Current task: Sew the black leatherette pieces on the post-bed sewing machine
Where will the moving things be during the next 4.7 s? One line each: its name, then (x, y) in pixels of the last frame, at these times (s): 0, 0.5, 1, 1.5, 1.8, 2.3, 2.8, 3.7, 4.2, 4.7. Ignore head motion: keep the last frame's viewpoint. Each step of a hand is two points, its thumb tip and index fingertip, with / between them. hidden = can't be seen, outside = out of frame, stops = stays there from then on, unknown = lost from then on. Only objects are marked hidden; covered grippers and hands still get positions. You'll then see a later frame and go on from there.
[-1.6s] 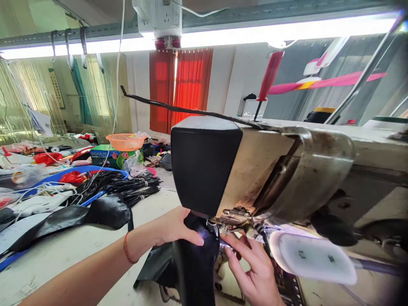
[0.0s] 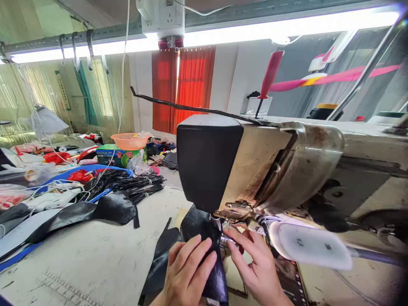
black leatherette piece with strap: (194, 234) (195, 234) (192, 230) (192, 222) (198, 220) (210, 229) (209, 228) (209, 224) (212, 226) (207, 227)
left hand: (204, 277)/(215, 252) (219, 260)/(224, 259) (222, 254)/(227, 246) (220, 245)/(228, 243) (212, 237)/(225, 238) (211, 251)/(223, 253) (214, 246)/(225, 251) (216, 239)/(215, 253) (208, 238)/(209, 253) (211, 239)/(216, 243)
right hand: (232, 241)/(225, 230) (232, 242)/(226, 231) (232, 242)/(226, 231) (232, 242)/(226, 231) (233, 242)/(226, 231) (222, 257)/(213, 252) (222, 258)/(215, 252) (232, 253)/(217, 246) (227, 249)/(215, 250) (229, 250)/(218, 246)

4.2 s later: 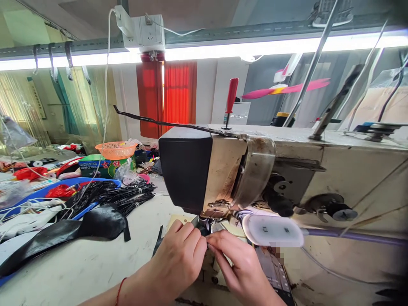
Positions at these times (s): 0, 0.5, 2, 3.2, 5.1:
black leatherette piece with strap: (200, 228) (196, 229) (198, 226) (195, 241) outside
left hand: (197, 240)/(199, 254) (200, 241)/(205, 243) (204, 237)/(206, 237) (203, 230)/(209, 230) (208, 281)/(200, 283)
right hand: (214, 247)/(204, 250) (216, 248)/(206, 246) (222, 242)/(215, 233) (217, 235)/(213, 227) (222, 281)/(213, 291)

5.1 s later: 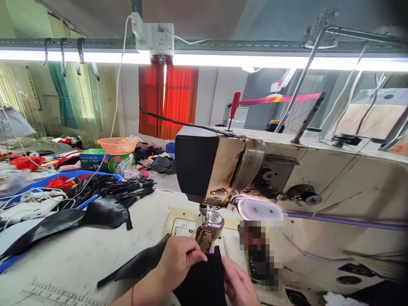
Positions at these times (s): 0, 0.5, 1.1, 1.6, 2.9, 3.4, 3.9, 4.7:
black leatherette piece with strap: (194, 279) (170, 269) (167, 265) (166, 263) (164, 264) (164, 265) (162, 265) (164, 254)
left hand: (207, 255)/(199, 260) (213, 284)/(210, 271) (207, 270)/(212, 266) (207, 266)/(212, 266) (203, 275)/(207, 275) (201, 276)/(208, 275) (200, 271)/(207, 275) (198, 256)/(197, 261)
right hand: (218, 258)/(210, 268) (215, 260)/(216, 276) (212, 267)/(214, 268) (212, 268)/(210, 271) unknown

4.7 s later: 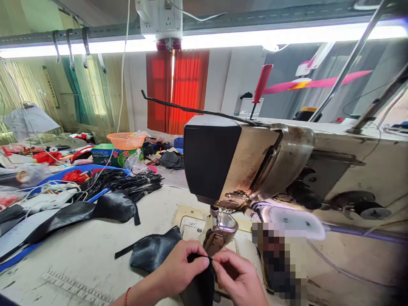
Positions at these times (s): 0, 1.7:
black leatherette piece with strap: (171, 257) (204, 242)
left hand: (208, 262)/(207, 268) (218, 220)/(225, 227)
right hand: (212, 259)/(212, 270) (227, 239)/(218, 236)

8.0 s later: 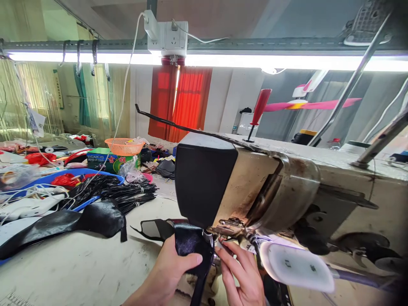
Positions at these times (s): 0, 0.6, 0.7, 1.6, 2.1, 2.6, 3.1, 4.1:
black leatherette piece with strap: (191, 241) (190, 239) (190, 239) (191, 235) (188, 233) (188, 236) (187, 236) (185, 232)
left hand: (206, 256)/(203, 235) (204, 250)/(198, 235) (204, 248)/(197, 236) (204, 246)/(199, 238) (210, 246)/(204, 237) (205, 250)/(205, 249) (209, 246)/(206, 243) (209, 244)/(208, 236)
right hand: (226, 262)/(217, 249) (228, 261)/(217, 250) (228, 261)/(217, 250) (225, 266)/(218, 255) (223, 285)/(210, 270) (216, 275)/(208, 269) (219, 270)/(210, 263) (222, 271)/(208, 259)

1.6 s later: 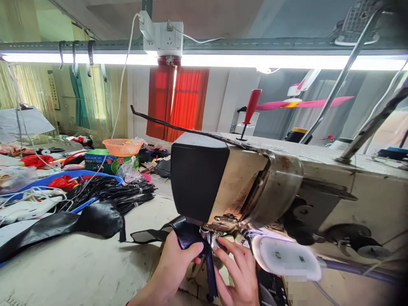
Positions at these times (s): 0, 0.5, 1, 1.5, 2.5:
left hand: (201, 244)/(197, 236) (207, 244)/(202, 235) (203, 247)/(203, 246) (206, 243)/(204, 241) (207, 241)/(206, 234)
right hand: (222, 262)/(216, 252) (220, 281)/(207, 267) (214, 271)/(206, 266) (216, 266)/(207, 260) (219, 267)/(206, 256)

